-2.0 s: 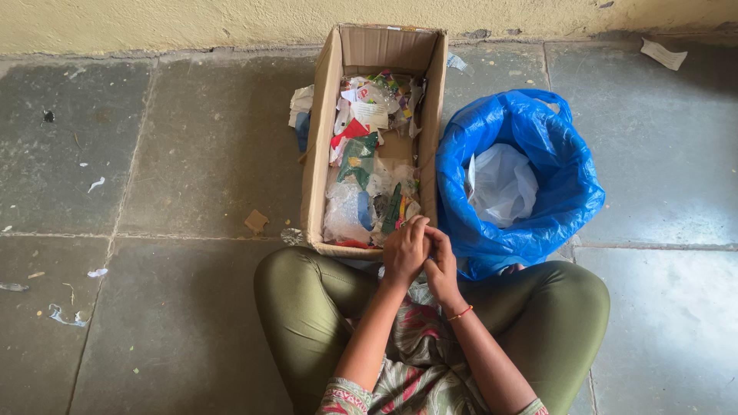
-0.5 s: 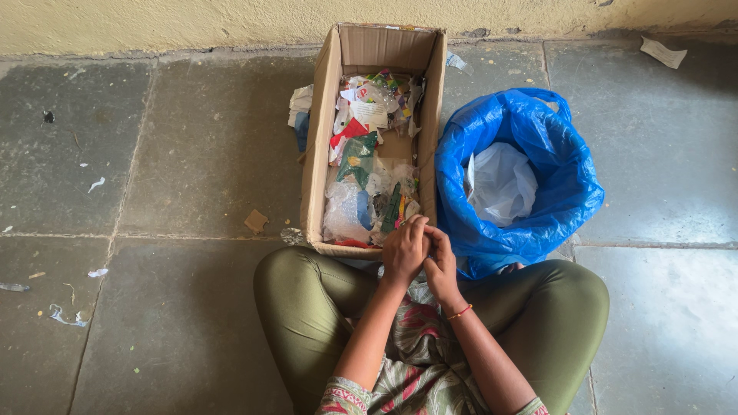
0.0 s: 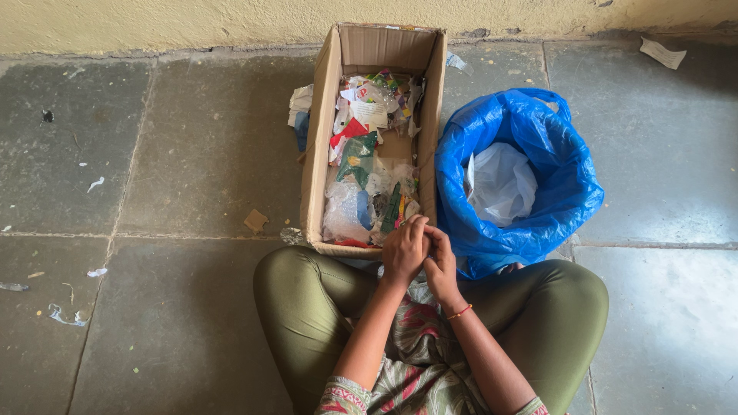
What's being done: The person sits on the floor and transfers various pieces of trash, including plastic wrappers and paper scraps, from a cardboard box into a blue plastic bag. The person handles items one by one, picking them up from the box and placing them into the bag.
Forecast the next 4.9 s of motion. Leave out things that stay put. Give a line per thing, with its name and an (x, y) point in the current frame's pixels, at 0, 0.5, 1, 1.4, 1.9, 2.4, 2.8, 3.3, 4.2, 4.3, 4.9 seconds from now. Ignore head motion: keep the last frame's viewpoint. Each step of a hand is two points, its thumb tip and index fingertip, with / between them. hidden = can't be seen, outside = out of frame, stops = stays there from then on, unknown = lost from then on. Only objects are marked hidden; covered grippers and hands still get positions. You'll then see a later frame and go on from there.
left hand: (424, 230)/(423, 216) (424, 231)/(424, 217) (424, 231)/(421, 218) (408, 238)/(412, 228) (430, 233)/(431, 219) (439, 248)/(439, 239) (435, 244)/(438, 235) (433, 242)/(435, 233) (433, 245)/(434, 235) (433, 244)/(435, 234) (441, 242)/(442, 234)
right hand: (428, 260)/(425, 228) (428, 259)/(426, 226) (428, 259)/(424, 227) (415, 261)/(410, 235) (401, 265)/(406, 236) (407, 263)/(408, 237) (404, 265)/(404, 240) (402, 255)/(399, 230) (403, 258)/(400, 233) (403, 256)/(399, 232) (405, 261)/(404, 237)

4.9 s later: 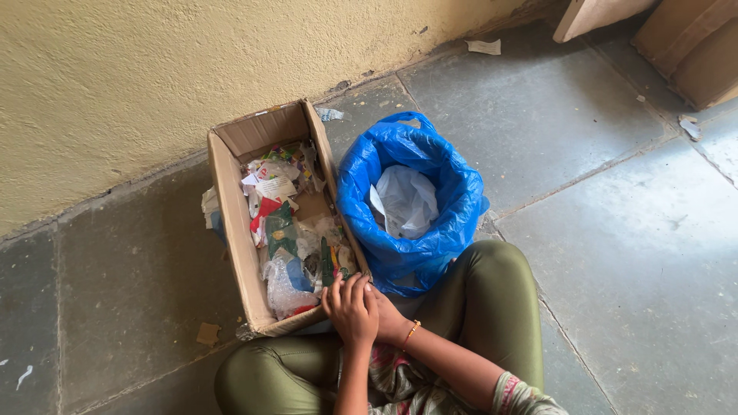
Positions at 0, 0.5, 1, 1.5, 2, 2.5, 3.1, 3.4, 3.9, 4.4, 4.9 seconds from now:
translucent bubble wrap scrap: (280, 277) (296, 271) (313, 265) (308, 256) (338, 241) (401, 195) (384, 220) (384, 220) (384, 220) (384, 220) hidden
crumpled white plastic piece: hidden hidden hidden hidden hidden hidden hidden hidden (292, 311) (286, 298) (359, 204)
blue plastic scrap: (299, 274) (299, 274) (312, 286) (317, 290) (321, 294) (329, 294) (321, 297) (320, 301) (331, 294) (332, 289) (332, 285)
clear plastic bag with white strip: hidden hidden (288, 232) (274, 243) (272, 244) (269, 250) stops
left hand: (368, 284)/(367, 276) (302, 254)/(279, 243) (304, 261)/(293, 258) (304, 263)/(304, 265) (313, 264)/(296, 259) (322, 275)/(316, 275) (304, 271)/(302, 273) (297, 272)/(300, 271) (299, 273)/(303, 270) (294, 276)/(294, 271) (317, 273)/(304, 263)
right hand: (348, 315)/(337, 294) (333, 298)/(341, 296) (327, 301)/(326, 291) (318, 287)/(327, 273) (353, 250)/(349, 243) (424, 203)/(417, 190) (358, 260)/(348, 253) (310, 317)/(301, 278) (337, 265)/(337, 260) (319, 289)/(309, 264) (419, 208)/(399, 187)

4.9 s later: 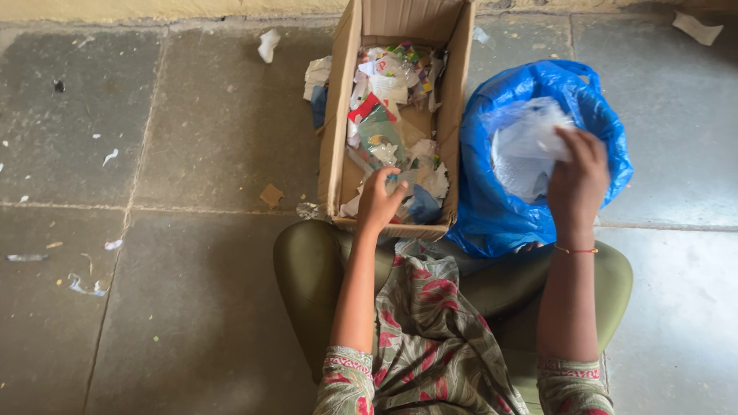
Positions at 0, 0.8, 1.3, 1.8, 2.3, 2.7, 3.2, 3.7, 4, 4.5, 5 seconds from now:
crumpled white plastic piece: (537, 131) (519, 164) (519, 164) (519, 164) (519, 164) (519, 164) hidden hidden hidden hidden hidden
blue plastic scrap: (422, 204) (414, 186) (447, 160) (531, 154) hidden hidden hidden hidden hidden hidden hidden
green and yellow foil wrapper: hidden hidden hidden hidden (422, 176) (442, 168) (520, 162) (520, 162) (520, 162) hidden hidden
square bubble wrap piece: hidden hidden (403, 185) (409, 187) (387, 189) (389, 187) (397, 188) (406, 187) (471, 164) (528, 173) (528, 173)
left hand: (408, 186)/(398, 170) (411, 193)/(399, 187) (410, 185)/(388, 174) (404, 186)/(391, 183) (402, 184)/(385, 185) (395, 183)/(378, 181) (390, 180)/(386, 171) (403, 187)/(399, 182) (391, 181)/(391, 177) (401, 181)/(391, 171) (413, 195)/(400, 136)
right hand: (565, 170)/(559, 137) (416, 208)/(425, 170) (458, 181)/(459, 167) (540, 176)/(544, 136) (425, 206)/(435, 173) (452, 184)/(462, 161) (558, 154)/(552, 133) (411, 203)/(421, 178) (487, 173)/(495, 165) (484, 197)/(487, 179) (408, 249)/(410, 216)

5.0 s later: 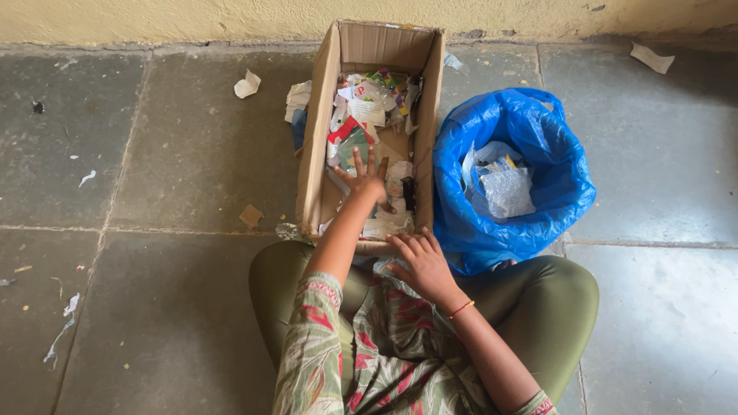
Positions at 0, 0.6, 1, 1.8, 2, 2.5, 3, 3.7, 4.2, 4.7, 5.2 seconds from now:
white printed paper scrap: hidden hidden (389, 194) (416, 198) (502, 166) (518, 179) (518, 179) (518, 179) (518, 179) hidden hidden
clear wrapper with green and yellow print: hidden hidden (389, 167) (375, 171) (372, 170) (388, 173) (389, 177) (491, 172) (491, 172) (491, 172) hidden
blue and white packet: hidden hidden hidden (385, 218) (386, 217) (383, 206) (384, 210) (384, 216) (392, 216) (517, 167) (511, 178)
clear plastic bag with white strip: (352, 159) hidden hidden (376, 196) (386, 197) (376, 194) (379, 204) (387, 195) stops
left hand: (396, 213)/(383, 156) (380, 193)/(390, 184) (378, 192)/(373, 178) (372, 186)/(374, 177) (371, 186)/(373, 177) (372, 189)/(371, 179) (382, 197)/(376, 179) (378, 196)/(375, 183) (378, 194)/(374, 184) (367, 189)/(362, 180) (367, 189)/(362, 180)
right hand: (389, 268)/(391, 235) (394, 262)/(390, 235) (395, 221)/(416, 185) (433, 202)/(431, 183) (510, 188)/(529, 160) (376, 217)/(398, 181) (408, 193)/(407, 176) (467, 202)/(474, 186) (389, 221)/(399, 205) (519, 179)/(525, 154) (486, 201)/(491, 186)

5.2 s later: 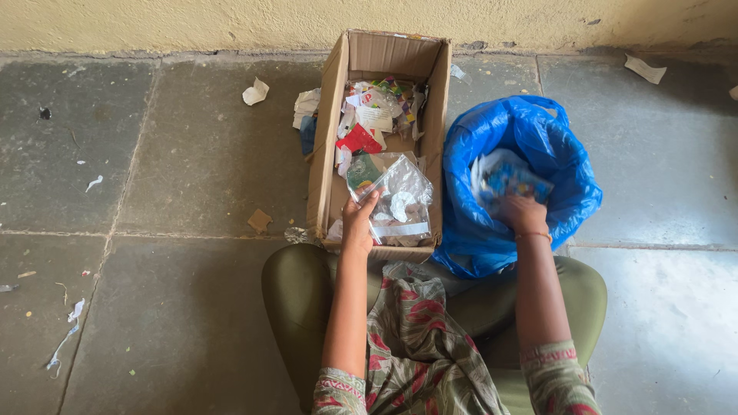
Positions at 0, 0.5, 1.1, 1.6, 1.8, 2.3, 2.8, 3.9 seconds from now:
small clear plastic pouch: (405, 184) (408, 185) (429, 182) (531, 183) (506, 187) hidden hidden hidden
clear plastic bag with white strip: (392, 201) (391, 202) (392, 199) (392, 200) (392, 201) (391, 194) (528, 164) (513, 192)
left hand: (377, 195)/(372, 186) (379, 194)/(376, 186) (378, 193)/(375, 188) (379, 194)/(376, 189) (379, 194)/(376, 188) (380, 200)/(384, 194) (370, 195)/(376, 184) (392, 188)/(369, 147)
right hand: (492, 206)/(496, 192) (420, 206)/(432, 180) (449, 192)/(453, 187) (559, 168)/(559, 162) (536, 172)/(538, 161) (399, 220)/(434, 181) (540, 185)/(528, 167) (383, 318)/(370, 304)

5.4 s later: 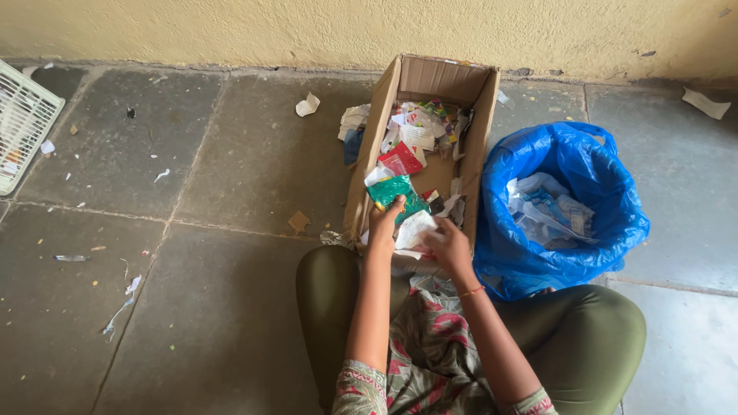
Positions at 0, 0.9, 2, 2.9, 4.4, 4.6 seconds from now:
plain white paper scrap: (415, 231) (525, 189) (525, 189) (525, 189) hidden hidden
pale pink plastic scrap: hidden (418, 238) (415, 248) (519, 244) hidden hidden
left hand: (403, 199)/(399, 194) (408, 205)/(404, 199) (416, 210)/(411, 204) (402, 204)/(399, 203) (407, 208)/(403, 204) (406, 210)/(402, 206)
right hand: (422, 235)/(432, 220) (418, 250)/(434, 210) (423, 243)/(444, 208) (552, 193)/(575, 178) (448, 301)/(454, 289) (455, 302)/(456, 302)

